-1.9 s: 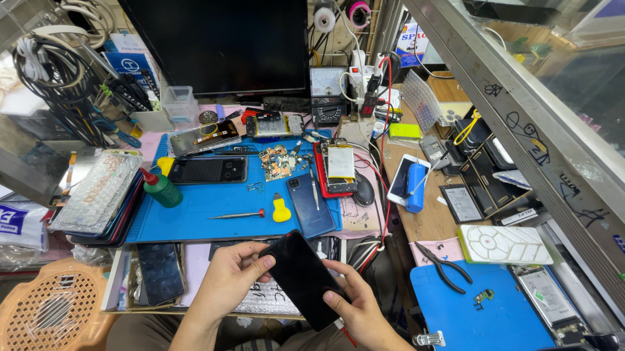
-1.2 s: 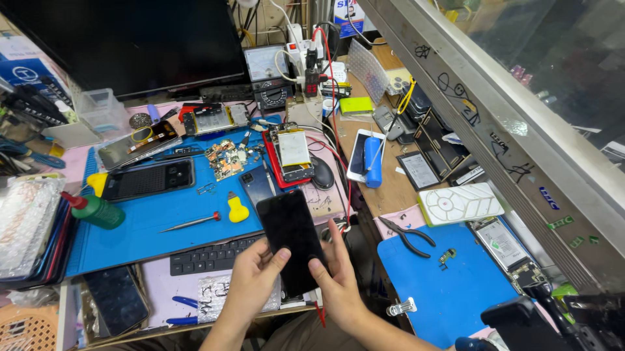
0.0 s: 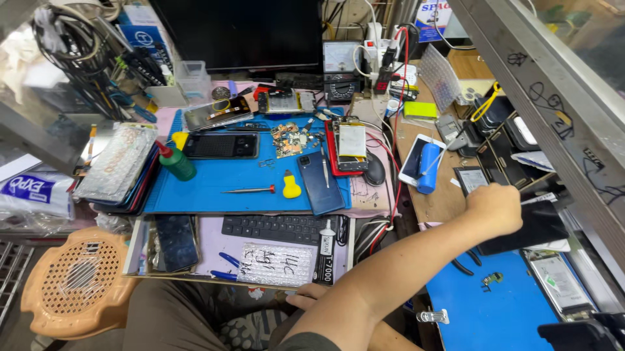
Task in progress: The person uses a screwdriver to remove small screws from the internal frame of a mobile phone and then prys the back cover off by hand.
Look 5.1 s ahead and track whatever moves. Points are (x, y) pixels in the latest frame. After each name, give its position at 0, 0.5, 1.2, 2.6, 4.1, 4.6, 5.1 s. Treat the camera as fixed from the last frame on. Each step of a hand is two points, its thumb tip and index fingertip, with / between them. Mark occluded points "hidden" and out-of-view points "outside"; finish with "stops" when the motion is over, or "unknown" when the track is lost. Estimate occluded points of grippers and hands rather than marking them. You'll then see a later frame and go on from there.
black smartphone: (522, 228) (521, 235) (508, 231) stops
red charging cable: (395, 210) (390, 220) (391, 281) stops
slim metal tweezers: (325, 169) (325, 169) (325, 169) (329, 171) (257, 229) (260, 233) (260, 233)
left hand: (508, 216)/(505, 209) (521, 226)/(503, 205) (289, 195)/(291, 185) (325, 155)/(323, 153) (242, 220)/(239, 206) (229, 225)/(231, 211) (234, 227)/(237, 213)
right hand: (304, 319)/(292, 309) (290, 304)/(280, 296) (312, 312)/(303, 303) (327, 285)/(321, 277) (329, 281)/(323, 271) (325, 279)/(327, 262) (305, 268)/(327, 250)

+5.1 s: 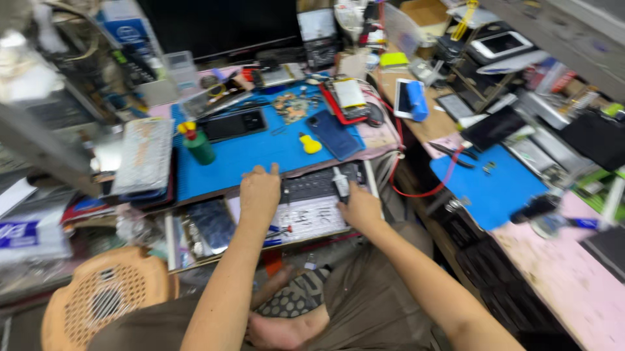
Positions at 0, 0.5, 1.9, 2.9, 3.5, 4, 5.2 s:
dark blue smartphone: (334, 135) (334, 135) (343, 135) (359, 173) (352, 172) (354, 168) (363, 168)
phone circuit board: (291, 107) (291, 107) (295, 97) (300, 98) (293, 79) (293, 76) (281, 81)
left hand: (271, 179)/(270, 167) (275, 177)/(274, 176) (297, 101)/(285, 76) (302, 108)/(292, 90) (293, 83)/(290, 66) (291, 84)/(288, 58) (284, 217)/(287, 210)
right hand: (339, 204)/(354, 183) (394, 175)/(401, 162) (345, 147)/(352, 130) (370, 182)/(359, 173) (366, 178)/(353, 172) (371, 173)/(351, 171) (377, 169)/(353, 161)

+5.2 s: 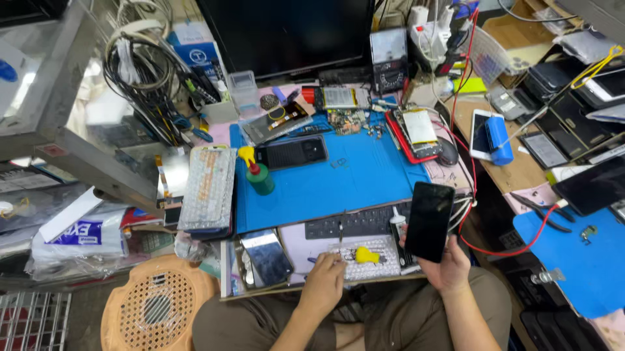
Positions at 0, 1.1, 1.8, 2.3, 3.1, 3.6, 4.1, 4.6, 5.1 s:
dark blue smartphone: (430, 221) (451, 223) (397, 248) (378, 257) (365, 255) (360, 246) (374, 257) (380, 281) (490, 266)
left hand: (340, 268)/(343, 260) (379, 220)/(375, 191) (369, 228)/(367, 204) (368, 241)/(365, 205) (358, 232)/(357, 204) (355, 229)/(343, 199) (365, 237)/(363, 207) (370, 233)/(366, 222) (493, 160)/(492, 132)
right hand: (453, 233)/(421, 214) (475, 235)/(438, 216) (423, 238)/(384, 234) (404, 252)/(372, 250) (387, 253)/(377, 251) (386, 247)/(374, 238) (381, 249)/(366, 239) (383, 256)/(362, 247) (510, 256)/(482, 246)

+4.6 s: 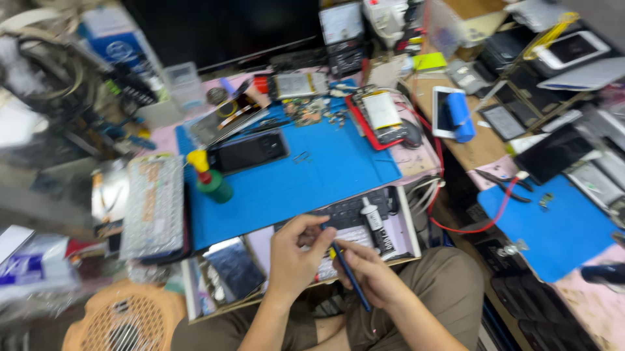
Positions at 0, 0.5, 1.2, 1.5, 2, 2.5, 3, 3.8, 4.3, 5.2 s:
dark blue smartphone: (352, 276) (457, 246) (470, 224) (467, 224) (459, 219) (458, 218) (401, 237) (398, 204) (408, 213) (279, 179)
SIM eject pin on a white and yellow tether: (491, 94) (491, 94) (488, 121) (484, 127) (481, 139) (449, 132) (465, 121) (488, 105) stops
small SIM card tray: hidden hidden hidden hidden hidden hidden (384, 201) (352, 165) stops
left hand: (333, 231)/(328, 220) (452, 136)/(449, 106) (480, 179)/(480, 171) (484, 179)/(483, 173) (479, 182)/(482, 177) (461, 164)/(464, 149) (384, 202)/(384, 197) (349, 164)/(346, 162) (340, 158)/(340, 154) (277, 182)/(279, 179)
right hand: (351, 251)/(331, 242) (475, 234)/(448, 226) (488, 211)/(462, 206) (485, 210)/(458, 203) (469, 209)/(457, 205) (463, 208)/(460, 202) (403, 230)/(404, 221) (401, 197)/(399, 194) (408, 207)/(402, 202) (305, 213)/(300, 179)

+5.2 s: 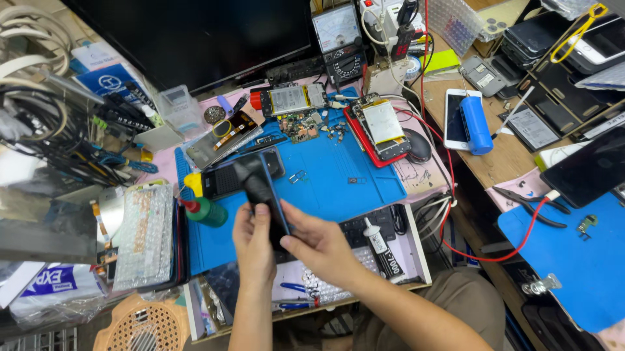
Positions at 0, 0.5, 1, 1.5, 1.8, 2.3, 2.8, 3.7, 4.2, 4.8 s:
dark blue smartphone: (264, 203) (270, 194) (285, 183) (288, 186) (295, 184) (297, 190) (283, 201) (314, 234) (308, 236) (303, 237)
left hand: (262, 206)/(267, 201) (261, 192)/(268, 201) (277, 181)/(284, 187) (280, 181)/(285, 184) (286, 177)/(291, 179) (288, 179)/(292, 184) (278, 194)/(279, 205) (290, 228)/(296, 233) (277, 222)/(289, 238) (270, 218)/(276, 243)
right hand: (290, 241)/(285, 203) (303, 233)/(293, 199) (311, 225)/(304, 188) (314, 231)/(308, 195) (319, 228)/(313, 194) (321, 233)/(313, 197) (314, 245)/(305, 205) (336, 213)/(334, 181) (335, 225)/(329, 210) (335, 244)/(319, 215)

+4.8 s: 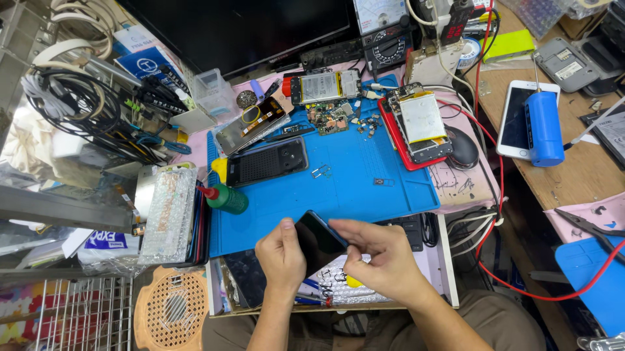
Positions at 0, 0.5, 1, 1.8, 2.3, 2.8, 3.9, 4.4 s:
dark blue smartphone: (318, 242) (316, 246) (323, 259) (305, 271) (298, 275) (310, 188) (308, 200) (303, 194)
left hand: (286, 218)/(291, 243) (289, 217)/(288, 242) (312, 226)/(297, 242) (311, 243)/(279, 243) (306, 246)/(281, 245) (294, 173)/(272, 152) (288, 188)/(302, 181) (278, 182)/(293, 174)
right hand: (351, 254)/(337, 221) (346, 260)/(335, 223) (349, 256)/(332, 232) (336, 269)/(319, 249) (329, 278)/(312, 253) (342, 241)/(339, 204) (343, 246)/(337, 209) (338, 250)/(330, 217)

